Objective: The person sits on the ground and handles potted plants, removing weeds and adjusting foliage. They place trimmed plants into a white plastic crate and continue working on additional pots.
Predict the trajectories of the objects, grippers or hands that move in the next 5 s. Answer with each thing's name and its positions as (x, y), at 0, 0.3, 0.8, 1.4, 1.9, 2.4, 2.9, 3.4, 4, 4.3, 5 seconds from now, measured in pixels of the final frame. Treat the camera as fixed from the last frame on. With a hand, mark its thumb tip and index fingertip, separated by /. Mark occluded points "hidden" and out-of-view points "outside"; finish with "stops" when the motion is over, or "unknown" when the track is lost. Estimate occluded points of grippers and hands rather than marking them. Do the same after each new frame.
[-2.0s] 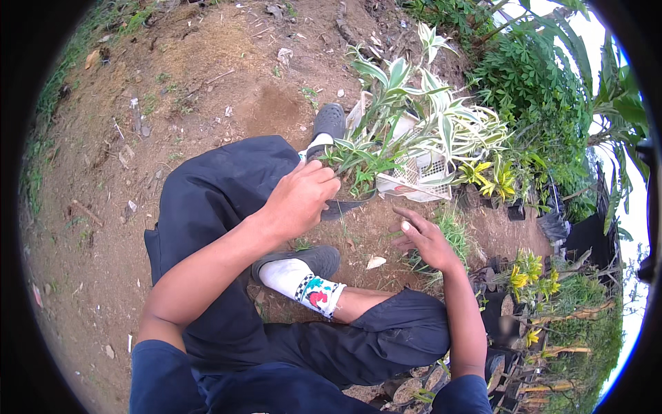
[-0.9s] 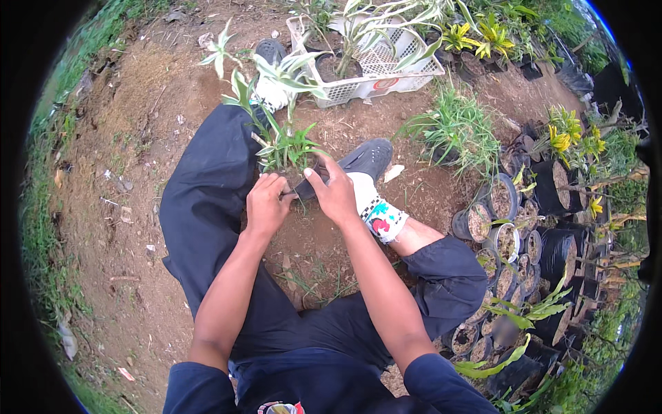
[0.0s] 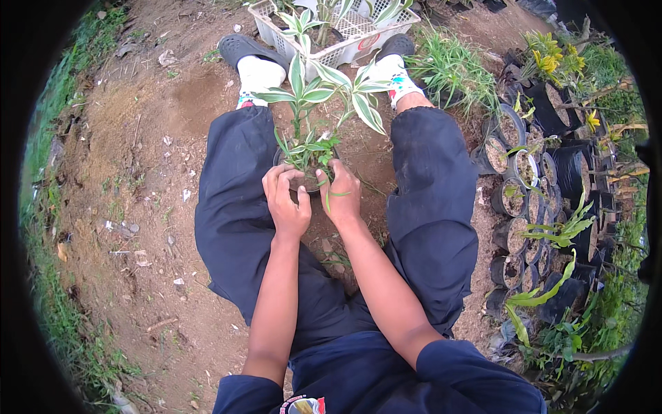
variegated plant in black pot: (307, 153) (314, 166) (323, 179) (316, 171) (315, 177) (315, 177) (316, 173) (325, 190) stops
black pot full of grassy weeds: (451, 70) (451, 70) (451, 70) (456, 70) (460, 71) (370, 89) (382, 108) (381, 111) (381, 111) (381, 111) (385, 120)
small green weed clump: (323, 153) (318, 168) (331, 182) stops
left hand: (304, 187)/(297, 174) (295, 174)/(278, 156) (298, 183)/(296, 183) (293, 177)/(291, 174) (295, 193)/(291, 173) (294, 198)/(262, 184) (305, 211)/(303, 198) (320, 227)/(317, 220) (329, 218)/(295, 197) (321, 211)/(302, 196) (306, 209)/(305, 204)
right hand: (321, 172)/(331, 162) (329, 176)/(335, 165) (343, 177)/(342, 169) (467, 86)/(464, 90) (474, 98)/(468, 104) (408, 118)/(402, 122) (394, 150)/(388, 147) (350, 218)/(354, 206) (364, 208)/(368, 201) (344, 213)/(351, 203) (404, 165)/(403, 157)

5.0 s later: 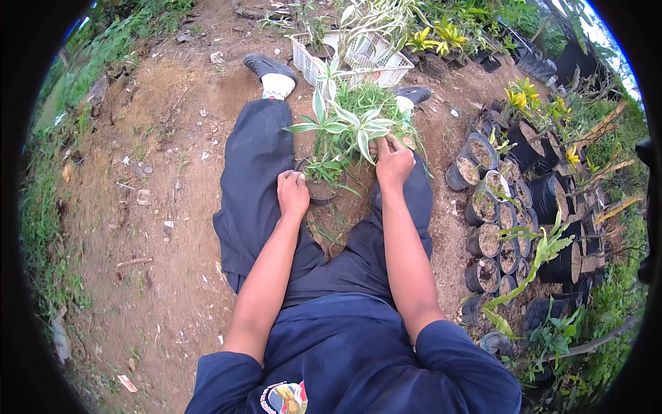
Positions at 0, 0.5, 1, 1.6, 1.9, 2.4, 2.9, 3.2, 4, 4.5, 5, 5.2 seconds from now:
variegated plant in black pot: (321, 168) (322, 170) (336, 177) (336, 181) (332, 179) (333, 179) (331, 175) (331, 170) (335, 178) stops
small green weed clump: (327, 170) (327, 170) (327, 170) (339, 177) (340, 174) (339, 176) (338, 174) (336, 168) (422, 112) hidden hidden hidden
left hand: (301, 176)/(300, 175) (296, 181)/(296, 170) (315, 190)/(307, 183) (324, 194)/(316, 181) (324, 190)/(315, 181) (334, 202)/(326, 199) (336, 205)/(329, 199) (334, 200)/(326, 191) (328, 187)/(326, 185) (315, 186)/(312, 174) (317, 194)/(314, 184) (316, 191)/(313, 185)
right hand: (379, 137)/(379, 135) (391, 126)/(395, 121) (353, 193)/(356, 175) (349, 182)/(349, 181) (354, 174)/(353, 172) (353, 179)/(357, 176) (343, 184)/(346, 182) (335, 181)/(338, 179) (406, 116)/(407, 116) (379, 167)/(378, 164) (348, 187)/(351, 182) (349, 183)/(353, 180)

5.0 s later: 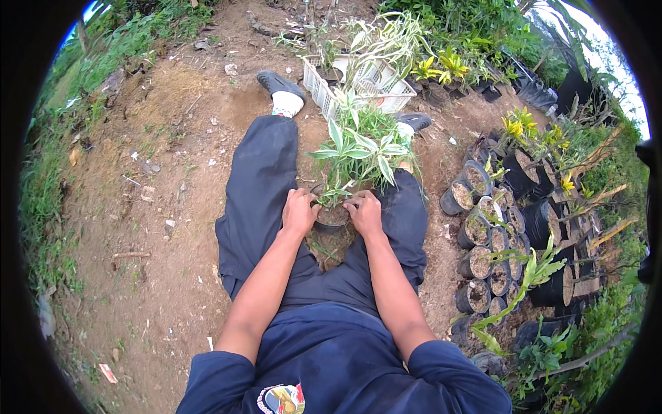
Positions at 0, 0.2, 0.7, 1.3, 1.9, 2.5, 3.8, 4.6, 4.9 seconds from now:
left hand: (317, 208)/(314, 199) (316, 206)/(313, 200) (315, 208)/(315, 202) (309, 206)/(311, 201) (310, 206)/(310, 204) (313, 209)/(311, 206) (315, 210)/(312, 211) stops
right hand: (347, 205)/(350, 200) (348, 201)/(351, 198) (389, 159)/(389, 160) (338, 214)/(341, 209) (330, 221)/(334, 215) (401, 172)/(405, 174) (352, 204)/(351, 201) (386, 175)/(388, 167) (357, 195)/(358, 188)

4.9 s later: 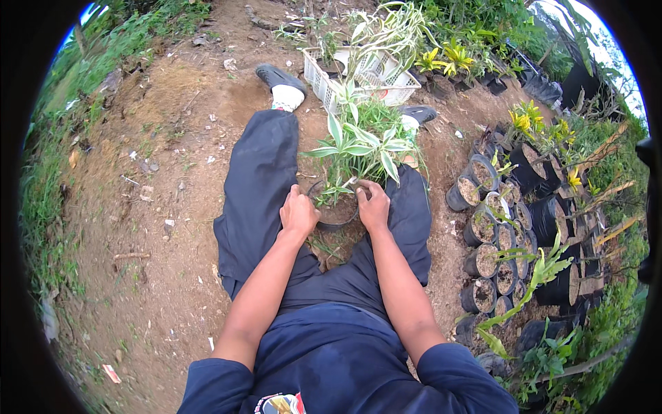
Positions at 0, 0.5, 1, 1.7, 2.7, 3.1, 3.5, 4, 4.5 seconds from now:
left hand: (312, 214)/(308, 209) (319, 197)/(318, 192) (332, 203)/(332, 197) (321, 193)/(313, 191) (320, 196)/(318, 192) (311, 192)/(308, 189) (309, 191)/(308, 187) (318, 196)/(317, 187) (320, 197)/(318, 189)
right hand: (360, 191)/(361, 184) (360, 197)/(360, 192) (340, 202)/(338, 198) (373, 194)/(376, 190) (342, 188)/(348, 185) (345, 188)/(349, 183) (343, 190)/(346, 186) (338, 200)/(346, 190) (339, 201)/(347, 195)

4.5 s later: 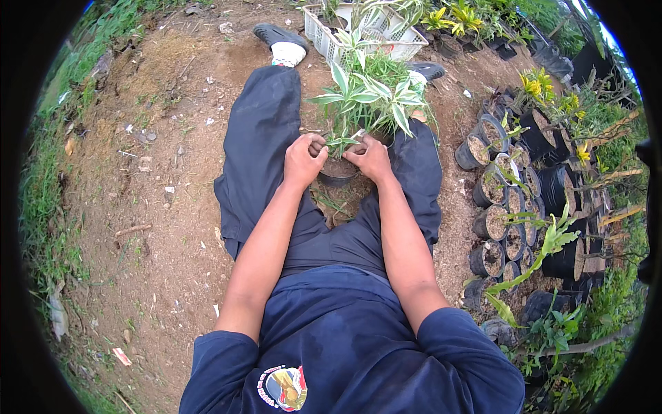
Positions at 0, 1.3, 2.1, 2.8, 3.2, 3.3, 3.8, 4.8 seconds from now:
variegated plant in black pot: (337, 146) (339, 143) (345, 143) (320, 159) stops
left hand: (325, 150)/(323, 142) (332, 152)/(329, 147) (351, 144)/(327, 109) (325, 146)/(321, 130) (323, 143)/(323, 134) stops
right hand: (345, 154)/(354, 148) (341, 157)/(342, 151) (398, 110)/(402, 104) (338, 152)/(343, 137) (339, 159)/(342, 147) (340, 157)/(342, 149) (349, 145)/(349, 142) (352, 148)/(356, 143)

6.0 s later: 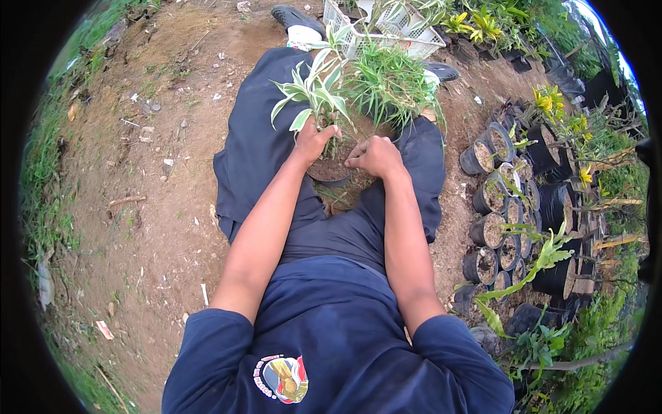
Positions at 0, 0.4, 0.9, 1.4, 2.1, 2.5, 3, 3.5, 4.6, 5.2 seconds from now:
left hand: (334, 127)/(335, 120) (336, 131)/(336, 125) (332, 130)/(336, 124) (329, 129)/(336, 134) (332, 130)/(339, 127) (329, 129)/(338, 133) (321, 124)/(332, 126) (320, 126)/(332, 120) (325, 130)/(340, 125) (325, 128)/(340, 124)
right hand: (352, 165)/(354, 156) (351, 163)/(359, 157) (385, 87)/(388, 86) (344, 140)/(349, 134) (359, 127)/(359, 122) (371, 104)/(378, 98) (339, 151)/(334, 142) (352, 133)/(353, 129) (349, 148)/(349, 141) (351, 143)/(355, 140)

